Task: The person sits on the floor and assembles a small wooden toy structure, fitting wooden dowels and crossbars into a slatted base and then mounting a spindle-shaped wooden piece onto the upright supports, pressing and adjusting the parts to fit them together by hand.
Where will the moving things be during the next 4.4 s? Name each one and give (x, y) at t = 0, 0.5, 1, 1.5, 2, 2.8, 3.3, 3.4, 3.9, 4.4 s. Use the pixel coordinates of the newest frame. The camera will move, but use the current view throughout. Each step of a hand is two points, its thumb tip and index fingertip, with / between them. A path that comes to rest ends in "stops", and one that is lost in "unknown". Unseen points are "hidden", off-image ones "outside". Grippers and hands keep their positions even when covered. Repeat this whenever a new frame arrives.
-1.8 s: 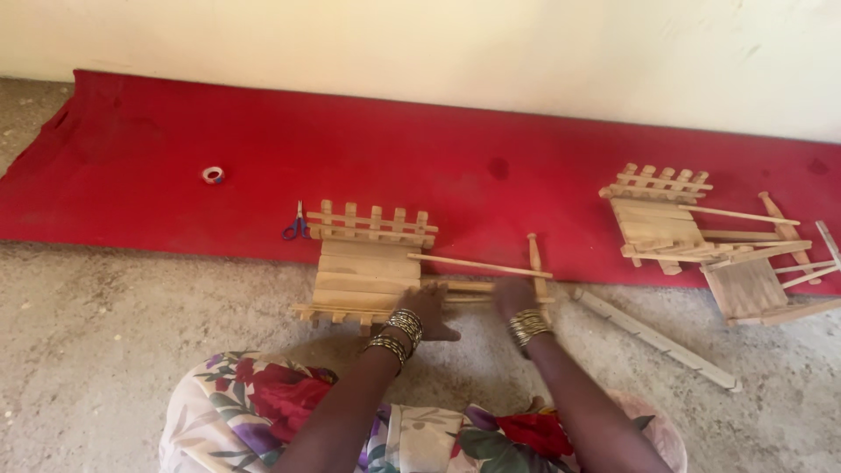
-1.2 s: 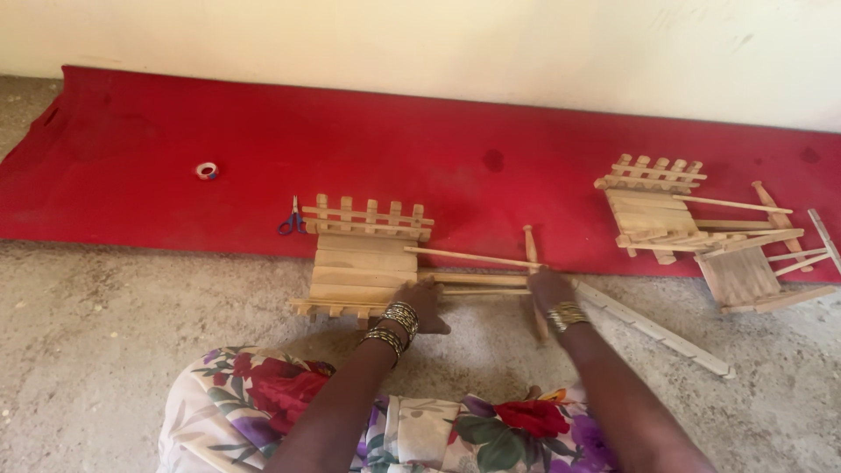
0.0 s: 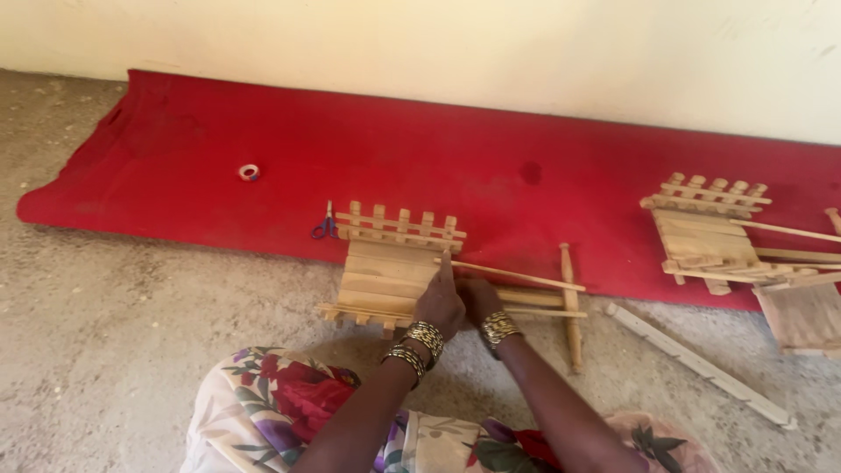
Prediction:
left hand: (451, 296)/(440, 253) (461, 303)/(461, 285) (467, 327)/(471, 277) (462, 326)/(466, 296) (461, 331)/(461, 272) (459, 325)/(462, 296) stops
right hand: (449, 289)/(446, 286) (538, 280)/(540, 287) (473, 293)/(476, 299) (566, 293)/(571, 297) (458, 297)/(460, 298) (566, 297)/(565, 299) (569, 316)/(584, 317) (575, 309)/(587, 315) (572, 352)/(577, 350) (579, 318)/(596, 322)

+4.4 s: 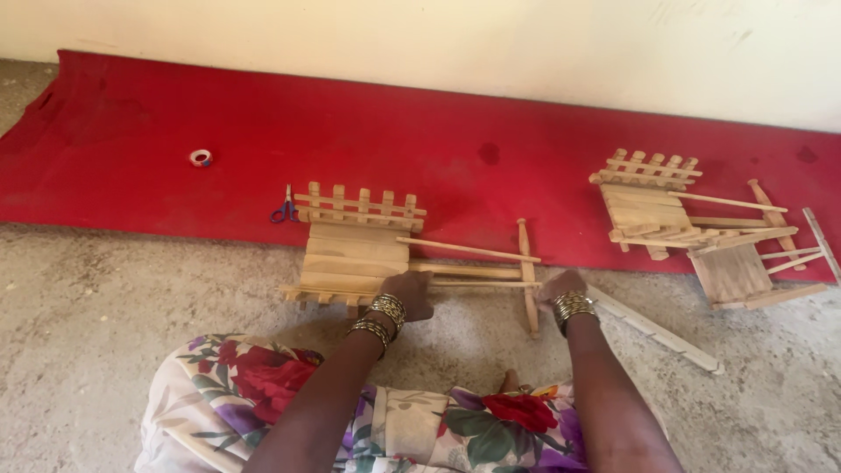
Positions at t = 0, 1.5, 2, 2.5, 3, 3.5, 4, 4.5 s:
left hand: (425, 307)/(424, 284) (426, 311)/(425, 292) (427, 311)/(424, 293) (427, 313)/(426, 292) (429, 315)/(428, 295) (433, 316)/(431, 299) (424, 261)/(427, 259) (399, 271)/(400, 262)
right hand: (538, 294)/(553, 297) (526, 268)/(542, 270) (518, 266)/(542, 271) (510, 248)/(515, 247) (505, 251)/(508, 258) (456, 244)/(460, 254) (432, 259)/(429, 258) (429, 281)/(435, 283)

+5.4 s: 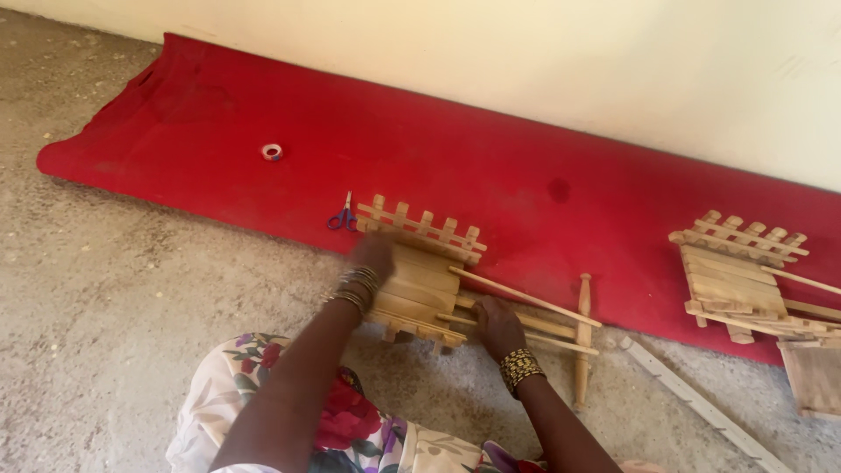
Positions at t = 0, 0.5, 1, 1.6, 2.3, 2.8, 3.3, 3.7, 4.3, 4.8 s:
left hand: (386, 256)/(387, 244) (420, 264)/(420, 253) (442, 275)/(450, 263) (388, 291)/(397, 285) (418, 291)/(416, 278) (494, 331)/(480, 324) (460, 343)/(472, 318) (454, 339)/(467, 316) (454, 344)/(476, 324) (490, 338)/(457, 268)
right hand: (478, 306)/(478, 309) (479, 305)/(481, 307) (476, 304)/(479, 306) (461, 293)/(459, 288) (433, 293)/(433, 294) (510, 312)/(509, 313) (492, 304)/(493, 310) (544, 313)/(546, 318) (476, 311)/(479, 312) (544, 287)/(545, 292)

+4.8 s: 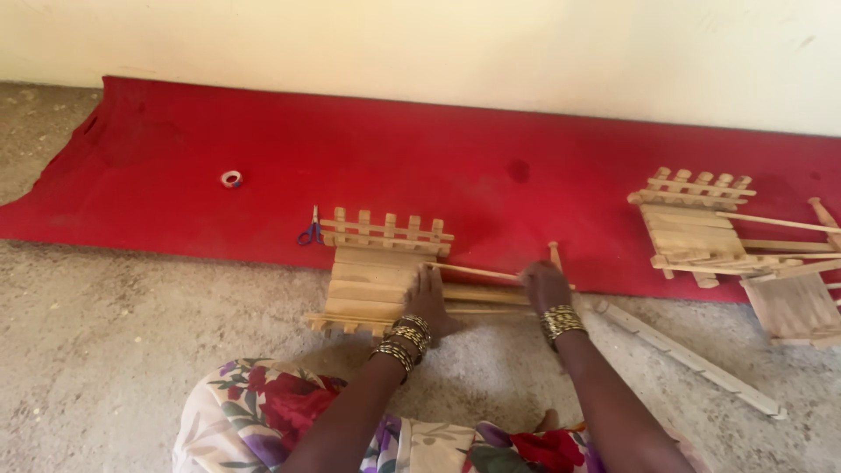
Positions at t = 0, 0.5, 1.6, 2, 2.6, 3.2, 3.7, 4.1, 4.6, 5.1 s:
left hand: (476, 326)/(434, 264) (479, 326)/(442, 266) (483, 320)/(444, 268) (481, 323)/(445, 278) (457, 329)/(447, 281) (481, 323)/(451, 278) (473, 321)/(450, 275) (402, 325)/(389, 309) (404, 308)/(405, 294) (409, 306)/(408, 291)
right hand: (520, 268)/(522, 273) (440, 261)/(441, 261) (480, 301)/(479, 307) (529, 281)/(532, 290) (457, 312)/(452, 302) (503, 298)/(506, 297) (463, 295)/(468, 296) (433, 297)/(436, 298) (435, 297)/(435, 299) (431, 284)/(436, 300)

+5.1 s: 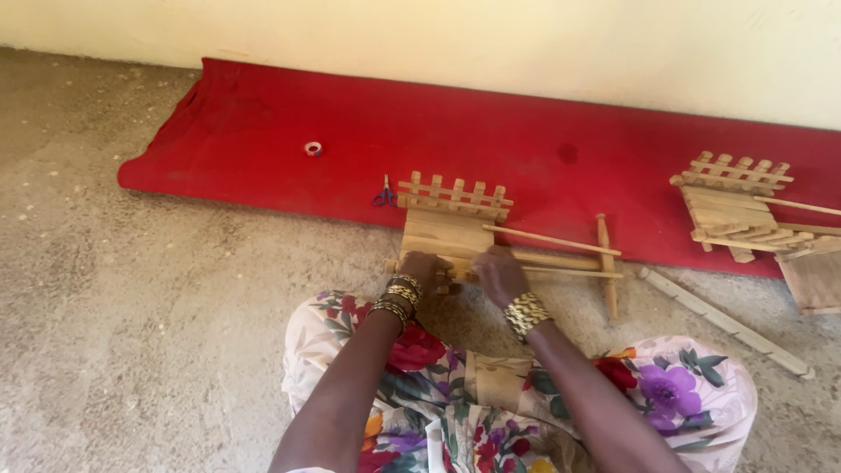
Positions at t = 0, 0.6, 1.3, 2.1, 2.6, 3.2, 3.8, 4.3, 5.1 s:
left hand: (458, 278)/(457, 265) (456, 289)/(456, 280) (484, 300)/(481, 282) (490, 301)/(488, 282) (511, 320)/(490, 281) (506, 310)/(489, 281) stops
right hand: (479, 260)/(483, 275) (466, 274)/(465, 273) (508, 280)/(503, 286) (504, 276)/(514, 289) (514, 275)/(512, 278) (561, 280)/(569, 286) (525, 283)/(534, 291) (524, 281)/(530, 291) (547, 277)/(549, 280)

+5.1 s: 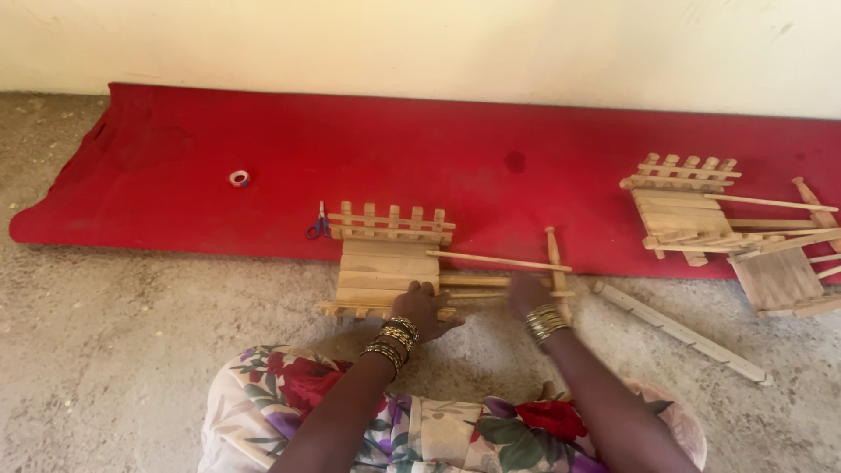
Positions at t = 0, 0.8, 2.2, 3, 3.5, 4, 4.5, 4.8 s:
wooden toy cart with slatted sides and spindle yoke: (414, 269) (414, 269) (414, 269) (414, 269) (410, 258) (444, 224) (415, 240) (381, 230)
left hand: (463, 323)/(446, 293) (457, 326)/(444, 296) (459, 324)/(446, 297) (459, 328)/(443, 293) (495, 274)/(492, 253) (502, 165)/(517, 153) (447, 161)/(469, 169) (408, 149)/(436, 156)
right hand: (509, 285)/(512, 287) (535, 253)/(538, 262) (517, 276)/(523, 279) (556, 282)/(561, 283) (583, 252)/(570, 250) (542, 187)/(536, 177) (498, 154)/(501, 137) (454, 181)/(452, 172)

